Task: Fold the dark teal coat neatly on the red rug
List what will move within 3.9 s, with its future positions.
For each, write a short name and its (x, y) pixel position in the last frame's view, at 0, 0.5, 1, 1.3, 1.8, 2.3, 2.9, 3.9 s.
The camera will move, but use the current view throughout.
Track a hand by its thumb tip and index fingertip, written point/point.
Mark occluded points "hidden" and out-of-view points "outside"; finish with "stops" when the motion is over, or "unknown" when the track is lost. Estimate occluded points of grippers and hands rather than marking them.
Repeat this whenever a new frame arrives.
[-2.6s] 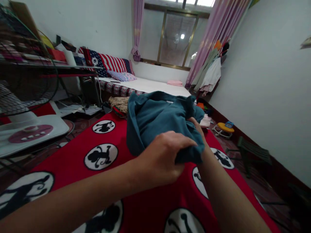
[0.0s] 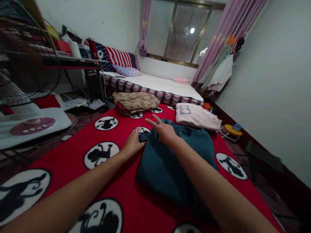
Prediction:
dark teal coat: (174, 163) (178, 161) (187, 161) (187, 165) (179, 165) (180, 163) (180, 163) (181, 165)
left hand: (146, 143)/(142, 128) (150, 138)/(148, 134) (175, 136)/(168, 123) (167, 136)/(167, 133) (154, 171)/(147, 175) (150, 174)/(152, 176) (149, 165)/(144, 167) (160, 145)/(157, 129)
right hand: (162, 132)/(152, 123) (194, 145)/(195, 143) (206, 144)/(212, 149) (204, 143)/(209, 147) (176, 136)/(174, 124) (182, 192)/(190, 192) (187, 195)/(191, 200) (170, 203)/(170, 206)

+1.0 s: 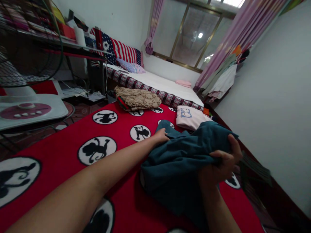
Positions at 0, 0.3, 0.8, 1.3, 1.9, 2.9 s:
dark teal coat: (185, 165) (185, 169) (176, 168) (178, 166) (177, 166) (179, 168)
left hand: (174, 138)/(168, 124) (168, 137)/(167, 134) (151, 172)/(143, 175) (147, 175)/(148, 176) (146, 165)/(140, 166) (159, 146)/(157, 129)
right hand: (207, 150)/(212, 155) (205, 149)/(210, 153) (176, 138)/(175, 126) (177, 196)/(186, 197) (182, 200)/(186, 205) (164, 206)/(164, 209)

